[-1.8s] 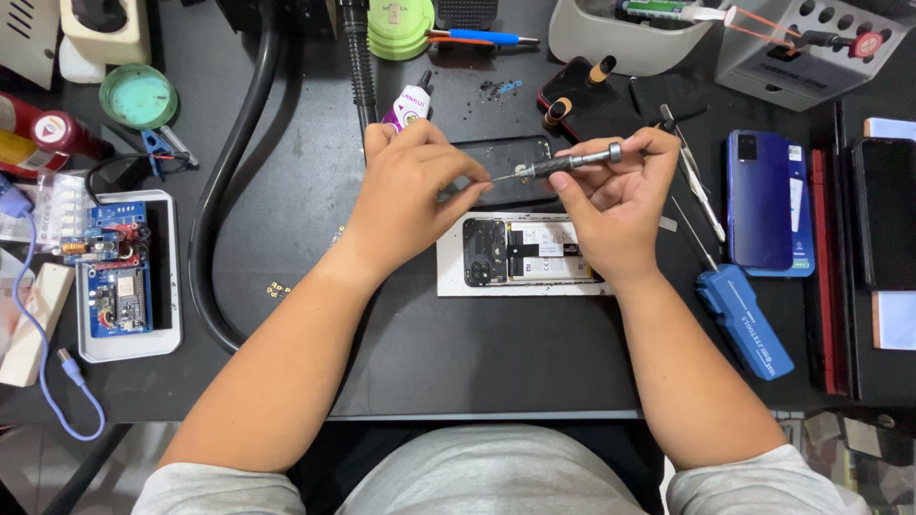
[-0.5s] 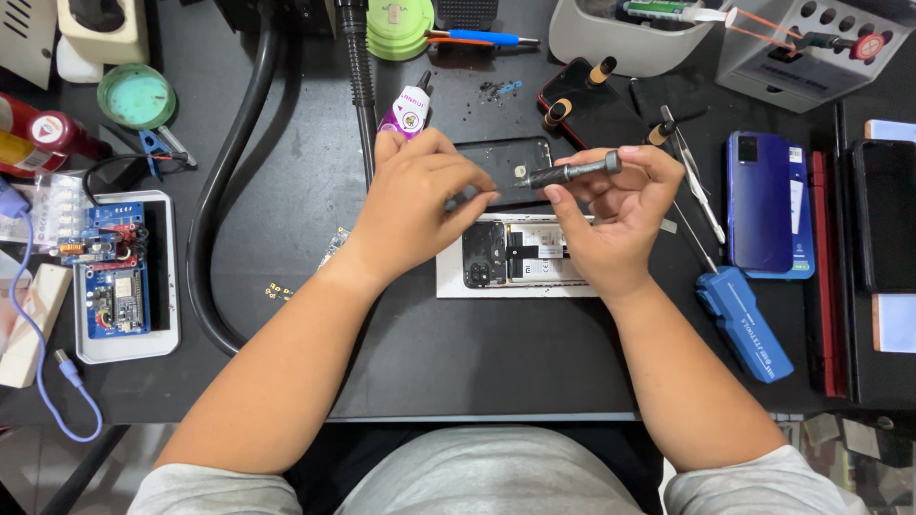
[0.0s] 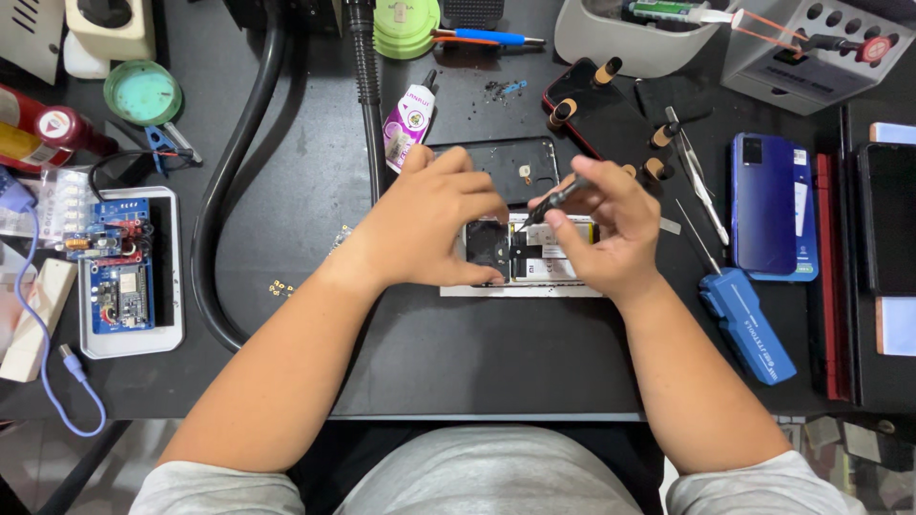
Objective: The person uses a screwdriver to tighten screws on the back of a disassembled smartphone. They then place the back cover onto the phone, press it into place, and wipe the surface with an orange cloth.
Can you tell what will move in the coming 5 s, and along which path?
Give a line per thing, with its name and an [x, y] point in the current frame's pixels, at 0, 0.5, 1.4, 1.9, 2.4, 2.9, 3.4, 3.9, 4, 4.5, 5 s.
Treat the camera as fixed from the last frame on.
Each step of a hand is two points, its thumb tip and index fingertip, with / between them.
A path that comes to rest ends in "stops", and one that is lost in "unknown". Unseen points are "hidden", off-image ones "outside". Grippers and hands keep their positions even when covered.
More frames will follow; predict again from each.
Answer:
silver precision screwdriver with dark grip: [551, 202] [537, 217] [528, 220] [523, 229] [530, 227] [526, 225] [535, 228] [530, 230] [523, 232] [579, 182] [566, 176]
left hand: [491, 283]/[495, 224] [488, 281]/[491, 233] [490, 281]/[498, 230] [487, 281]/[491, 231] [488, 282]/[491, 233] [488, 283]/[492, 233] [488, 283]/[494, 233] [487, 283]/[492, 235] [488, 283]/[490, 232] [452, 189]/[450, 173] [464, 189]/[450, 185]
right hand: [553, 215]/[576, 163] [537, 226]/[545, 182] [538, 232]/[533, 184] [533, 242]/[537, 209] [521, 232]/[540, 197] [527, 238]/[537, 201] [521, 238]/[547, 203] [524, 241]/[544, 207] [522, 248]/[532, 213] [568, 195]/[613, 147] [555, 192]/[589, 146]

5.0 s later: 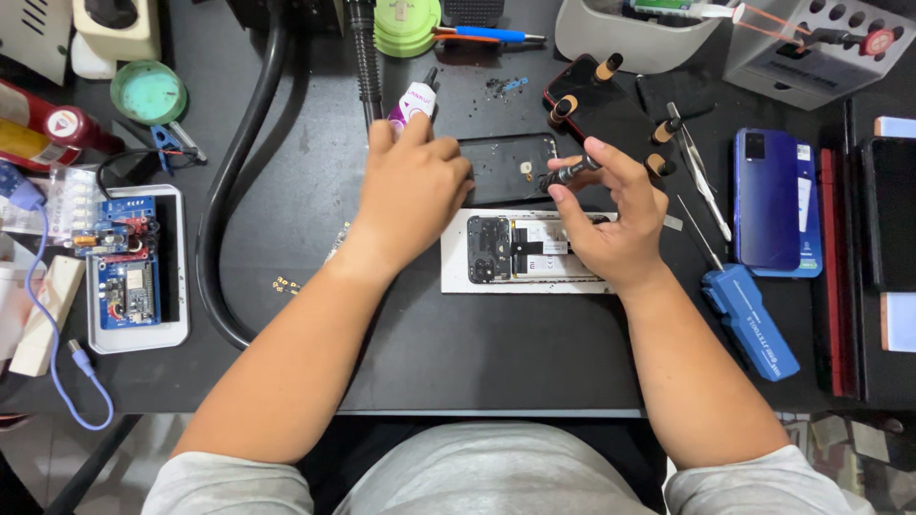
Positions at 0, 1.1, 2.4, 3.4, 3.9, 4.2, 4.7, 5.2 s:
silver precision screwdriver with dark grip: [567, 173] [574, 169] [591, 170] [548, 195] [539, 199] stops
left hand: [465, 187]/[452, 183] [489, 180]/[479, 168] [512, 192]/[509, 184] [502, 255]/[492, 215] stops
right hand: [556, 188]/[590, 142] [562, 183]/[603, 140] [585, 182]/[648, 152] [541, 206]/[581, 174] [528, 211]/[564, 174] [533, 208]/[553, 177] stops

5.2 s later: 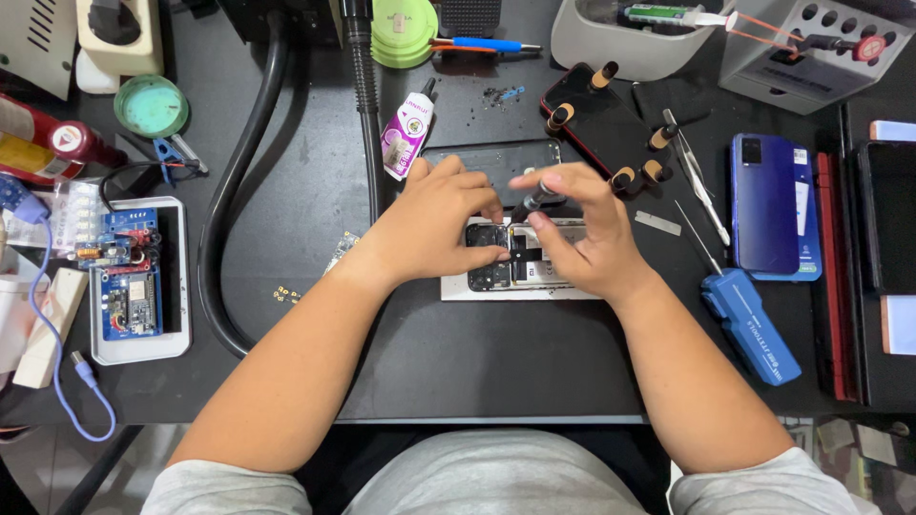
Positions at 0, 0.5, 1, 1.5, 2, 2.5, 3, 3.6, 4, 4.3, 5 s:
silver precision screwdriver with dark grip: [531, 203] [528, 206] [527, 208] [527, 206] [571, 164] [564, 164] [567, 165] [574, 165] stops
left hand: [502, 262]/[493, 224] [500, 261]/[490, 226] [500, 260]/[492, 225] [500, 260]/[490, 226] [472, 195]/[471, 177] [481, 202]/[478, 183] [496, 204]/[491, 197] [504, 199]/[498, 188] [507, 198]/[501, 185] [505, 195]/[502, 185] [505, 196]/[505, 178]
right hand: [534, 220]/[551, 190] [527, 220]/[546, 185] [521, 221]/[545, 182] [527, 222]/[540, 180] [561, 172]/[607, 153] [559, 178]/[614, 142] [561, 180]/[616, 148] [572, 177]/[629, 154] [577, 175]/[638, 157] stops

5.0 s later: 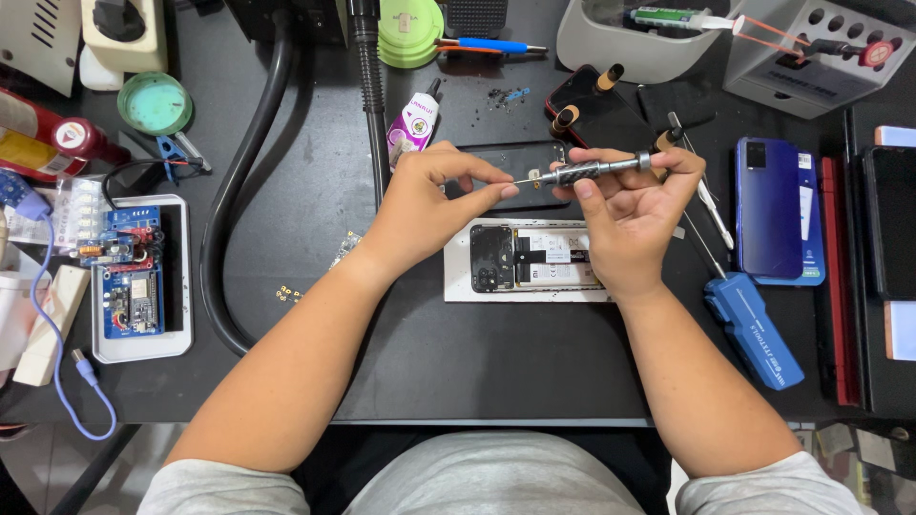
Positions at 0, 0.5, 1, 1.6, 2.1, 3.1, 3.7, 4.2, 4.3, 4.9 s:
silver precision screwdriver with dark grip: [584, 172] [578, 179] [578, 181] [577, 184] [577, 182] [549, 204] [528, 231] [514, 242] stops
left hand: [509, 197]/[510, 179] [516, 206]/[512, 192] [511, 205]/[512, 194] [507, 202]/[514, 189] [510, 204]/[515, 188] [481, 230]/[500, 179] [483, 231]/[507, 193] stops
right hand: [578, 182]/[640, 165] [575, 188]/[636, 173] [573, 194]/[635, 178] [570, 194]/[637, 174] [572, 189]/[637, 170] [542, 219]/[584, 181] [519, 250]/[551, 210] [521, 254]/[522, 224] [536, 256]/[533, 231] [507, 260]/[521, 215]

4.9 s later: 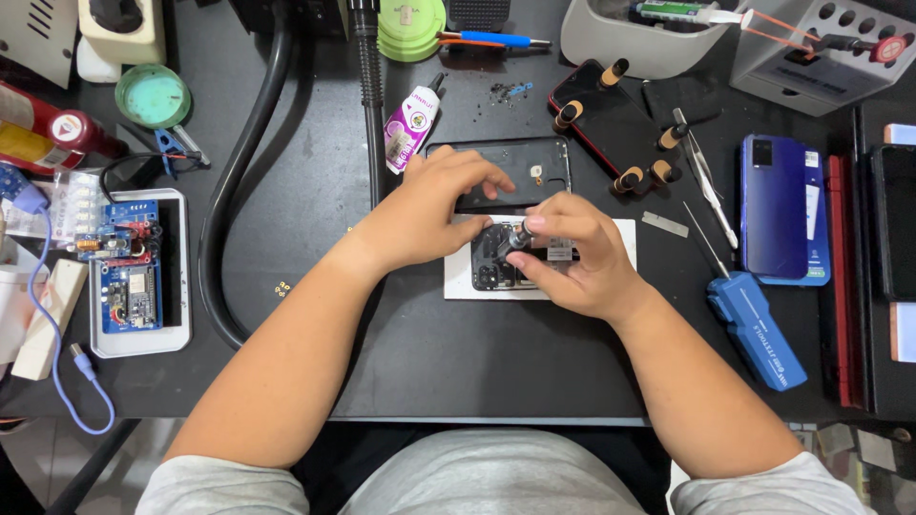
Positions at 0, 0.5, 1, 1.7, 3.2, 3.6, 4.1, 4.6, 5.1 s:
silver precision screwdriver with dark grip: [520, 239] [511, 237] [517, 246] [508, 249] [555, 165] stops
left hand: [484, 230]/[508, 194] [479, 227]/[506, 195] [483, 229]/[505, 196] [480, 229]/[505, 197] [483, 179]/[482, 165] [481, 180]/[482, 164] [488, 187]/[487, 183] [477, 193]/[474, 180] [493, 196]/[490, 192]
right hand: [508, 257]/[523, 212] [520, 257]/[533, 229] [502, 262]/[531, 225] [505, 269]/[522, 237] [550, 174]/[594, 158] [549, 176]/[599, 158] [555, 178]/[608, 152] [552, 182]/[605, 158] [555, 184]/[603, 149]

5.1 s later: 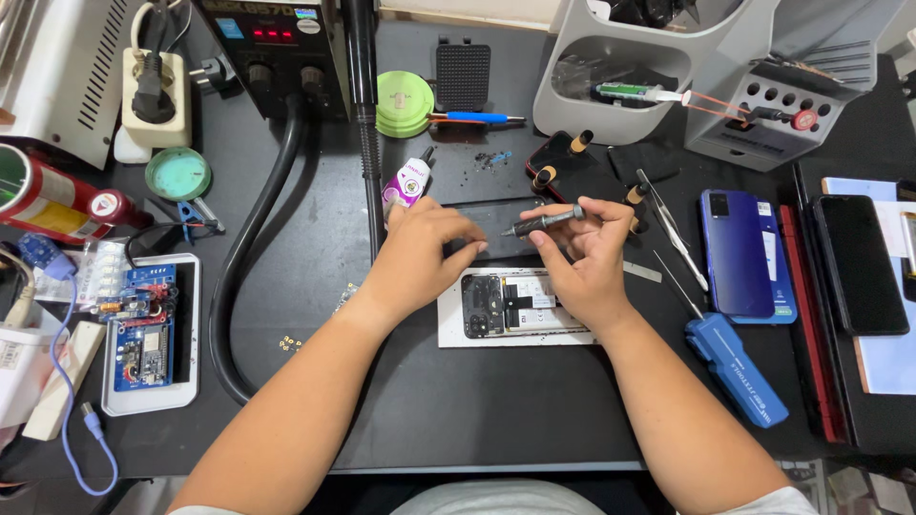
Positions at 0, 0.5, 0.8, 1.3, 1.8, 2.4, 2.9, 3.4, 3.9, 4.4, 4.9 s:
silver precision screwdriver with dark grip: [538, 223] [543, 237] [541, 239] [536, 242] [539, 246] [502, 261] [501, 263] [494, 272] [490, 268] stops
left hand: [481, 250]/[478, 246] [483, 253]/[478, 250] [485, 257]/[475, 254] [483, 260]/[477, 258] [449, 263]/[483, 238] [441, 246]/[474, 230] [446, 247]/[477, 229] [445, 247]/[475, 229] [492, 316]/[486, 251] stops
right hand: [537, 237]/[577, 205] [535, 252]/[586, 224] [534, 252]/[583, 227] [527, 256]/[568, 229] [529, 259]/[567, 228] [503, 274]/[528, 239] [502, 277]/[520, 244] [497, 284]/[505, 252] [495, 276]/[506, 248] [497, 267]/[511, 233] [497, 276]/[504, 248]

